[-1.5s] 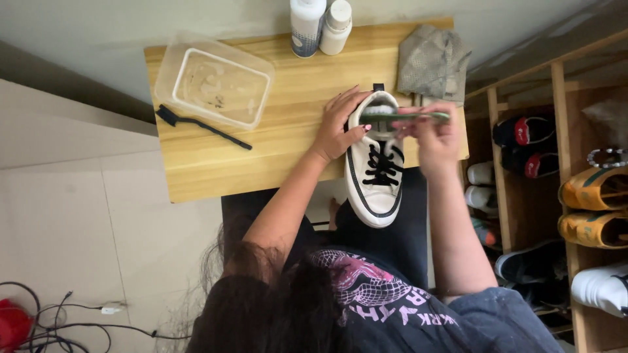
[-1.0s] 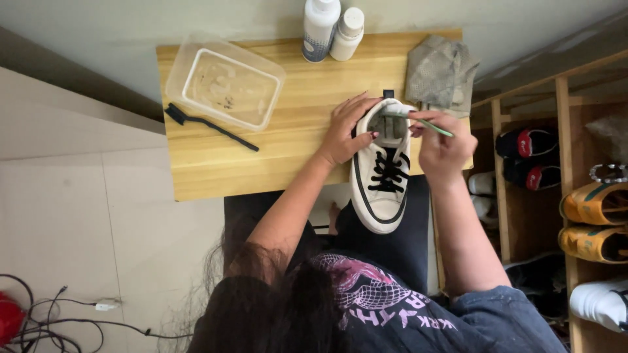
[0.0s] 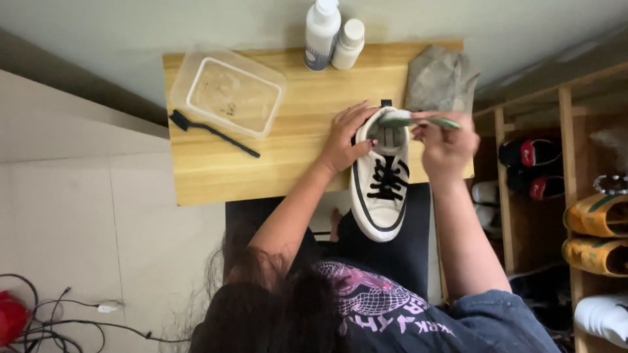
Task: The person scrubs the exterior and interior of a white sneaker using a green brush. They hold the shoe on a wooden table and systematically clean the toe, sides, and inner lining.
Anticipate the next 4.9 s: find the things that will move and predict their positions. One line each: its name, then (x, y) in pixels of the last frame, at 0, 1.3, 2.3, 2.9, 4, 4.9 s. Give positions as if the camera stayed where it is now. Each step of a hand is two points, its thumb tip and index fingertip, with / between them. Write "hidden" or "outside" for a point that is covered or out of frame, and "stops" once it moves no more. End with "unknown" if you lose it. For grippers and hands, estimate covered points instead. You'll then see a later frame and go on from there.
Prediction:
green shoe brush: (419, 120) (404, 123) (415, 125) (406, 126) (427, 117) (407, 124)
right hand: (429, 120)/(426, 121) (412, 114)/(409, 121) (419, 120)/(409, 131) (413, 122)/(410, 128) (440, 110)/(438, 119) (416, 118)/(414, 123)

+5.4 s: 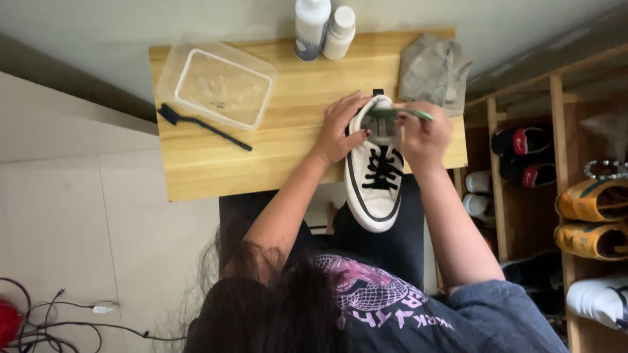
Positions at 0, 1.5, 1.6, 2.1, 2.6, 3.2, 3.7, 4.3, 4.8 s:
green shoe brush: (400, 112) (396, 108) (406, 107) (406, 109) (411, 103) (401, 104) (397, 108) (401, 106) (402, 108)
right hand: (407, 108)/(401, 113) (411, 104)/(403, 107) (420, 104)/(408, 109) (421, 105)/(409, 112) (423, 102)/(417, 101) (410, 98)/(403, 102) (401, 104)/(409, 88) (403, 100)/(423, 95) (401, 101)/(417, 100)

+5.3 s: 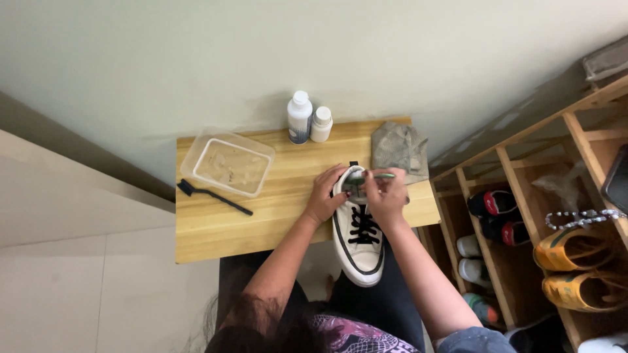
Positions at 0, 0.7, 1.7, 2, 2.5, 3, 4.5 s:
green shoe brush: (369, 178) (376, 177) (375, 181) (375, 179) (380, 174) (378, 169) (372, 172)
right hand: (368, 172)/(375, 172) (377, 169)/(387, 173) (372, 174)/(385, 176) (378, 172)/(390, 175) (382, 169)/(389, 172) (378, 162)/(392, 165) (378, 161)/(386, 163)

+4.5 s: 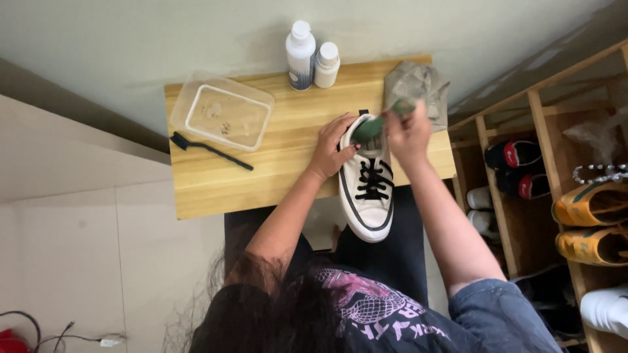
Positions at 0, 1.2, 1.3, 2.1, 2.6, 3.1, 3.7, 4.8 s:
green shoe brush: (384, 121) (390, 127) (390, 119) (402, 141) (399, 140) (393, 140) (393, 142) (399, 150)
right hand: (391, 108)/(400, 110) (393, 113)/(404, 112) (398, 108)/(407, 105) (399, 128)/(414, 133) (394, 131)/(410, 136) (389, 136)/(391, 134) (389, 135)/(392, 136) (397, 138)/(402, 139)

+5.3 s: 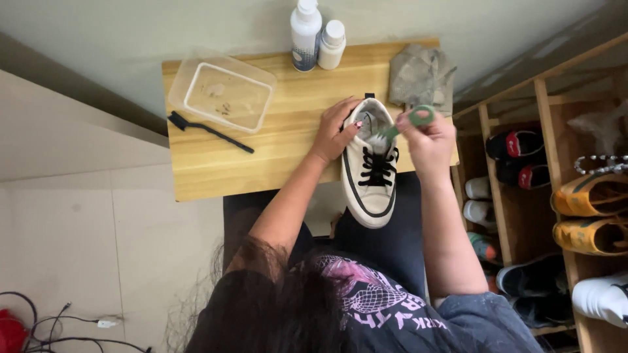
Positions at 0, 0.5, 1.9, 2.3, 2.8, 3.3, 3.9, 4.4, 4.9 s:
green shoe brush: (400, 127) (415, 136) (393, 130) (412, 125) (409, 119) (391, 107) (395, 107) (392, 106) (388, 115)
right hand: (394, 116)/(398, 118) (415, 122)/(419, 126) (385, 124)/(389, 120) (416, 112)/(417, 113) (409, 111)/(416, 108) (396, 102)/(398, 97) (397, 101)/(400, 101) (392, 100)/(393, 99) (393, 110)/(389, 105)

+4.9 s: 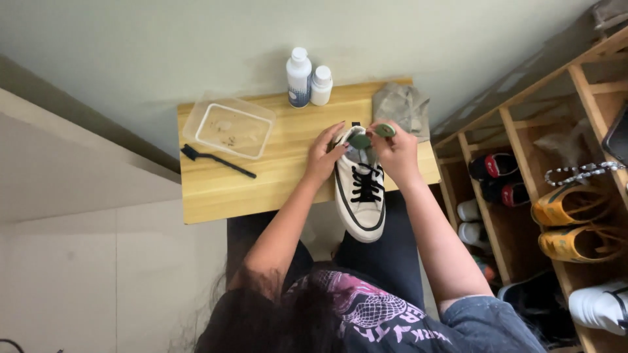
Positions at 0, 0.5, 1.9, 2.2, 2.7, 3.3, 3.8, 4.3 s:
green shoe brush: (372, 136) (369, 139) (374, 145) (378, 147) (376, 144) (379, 136) (386, 143) (372, 130)
left hand: (346, 146)/(345, 124) (350, 159)/(342, 137) outside outside (343, 139)/(340, 126) (350, 147)/(350, 127) (353, 149)/(353, 132) (351, 154)/(340, 133)
right hand: (375, 133)/(372, 127) (367, 138)/(366, 136) (373, 141)/(371, 142) (375, 141)/(375, 140) (377, 144)/(377, 138) (382, 132)/(384, 128) (388, 135)/(392, 131) (375, 127)/(391, 111)

